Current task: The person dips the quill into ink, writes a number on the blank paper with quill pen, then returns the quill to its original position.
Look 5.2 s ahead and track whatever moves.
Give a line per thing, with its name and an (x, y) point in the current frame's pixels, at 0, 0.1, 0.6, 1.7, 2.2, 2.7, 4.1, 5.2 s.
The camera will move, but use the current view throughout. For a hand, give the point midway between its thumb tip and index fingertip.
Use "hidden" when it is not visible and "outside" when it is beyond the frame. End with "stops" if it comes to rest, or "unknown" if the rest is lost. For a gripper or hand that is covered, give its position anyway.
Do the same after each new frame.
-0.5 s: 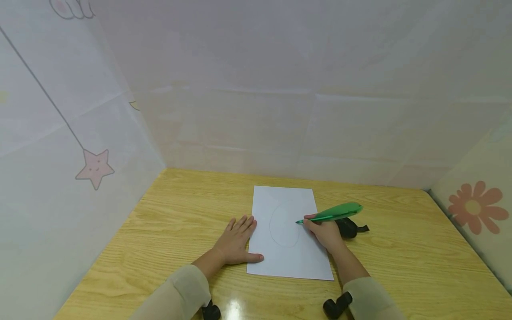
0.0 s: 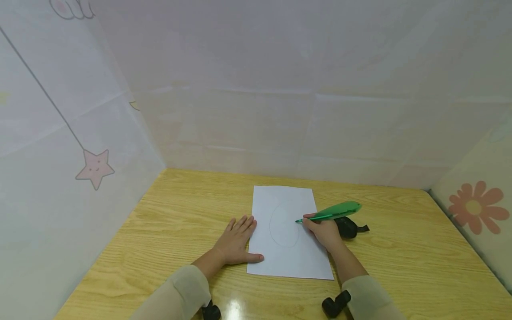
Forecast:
green feather quill pen: (332, 212) (332, 213) (332, 212) (327, 210) (325, 209) (324, 208) (318, 207) (315, 206)
right hand: (310, 221) (309, 221) (309, 220) (305, 218) (303, 217) (302, 217) (297, 216) (294, 216)

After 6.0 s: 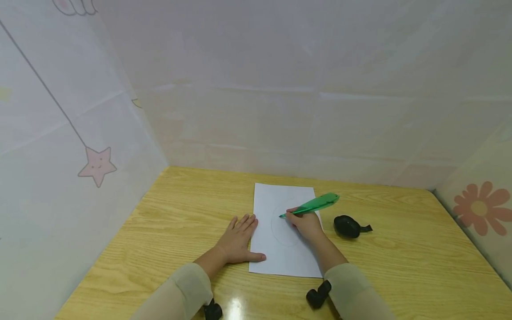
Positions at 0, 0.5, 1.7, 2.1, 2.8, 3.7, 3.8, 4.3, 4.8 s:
green feather quill pen: (313, 205) (310, 205) (306, 207) (310, 207) (330, 207) (358, 214) (361, 215) (378, 220) (372, 234)
right hand: (292, 215) (290, 216) (286, 218) (287, 216) (304, 211) (329, 212) (332, 212) (346, 211) (349, 212)

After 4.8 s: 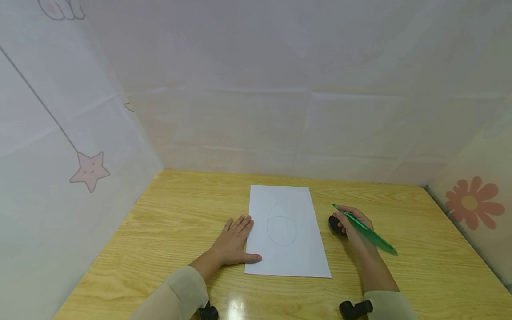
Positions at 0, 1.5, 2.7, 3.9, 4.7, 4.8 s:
green feather quill pen: (366, 231) (355, 234) (373, 252) stops
right hand: (343, 210) (368, 205) (370, 221) (366, 230) stops

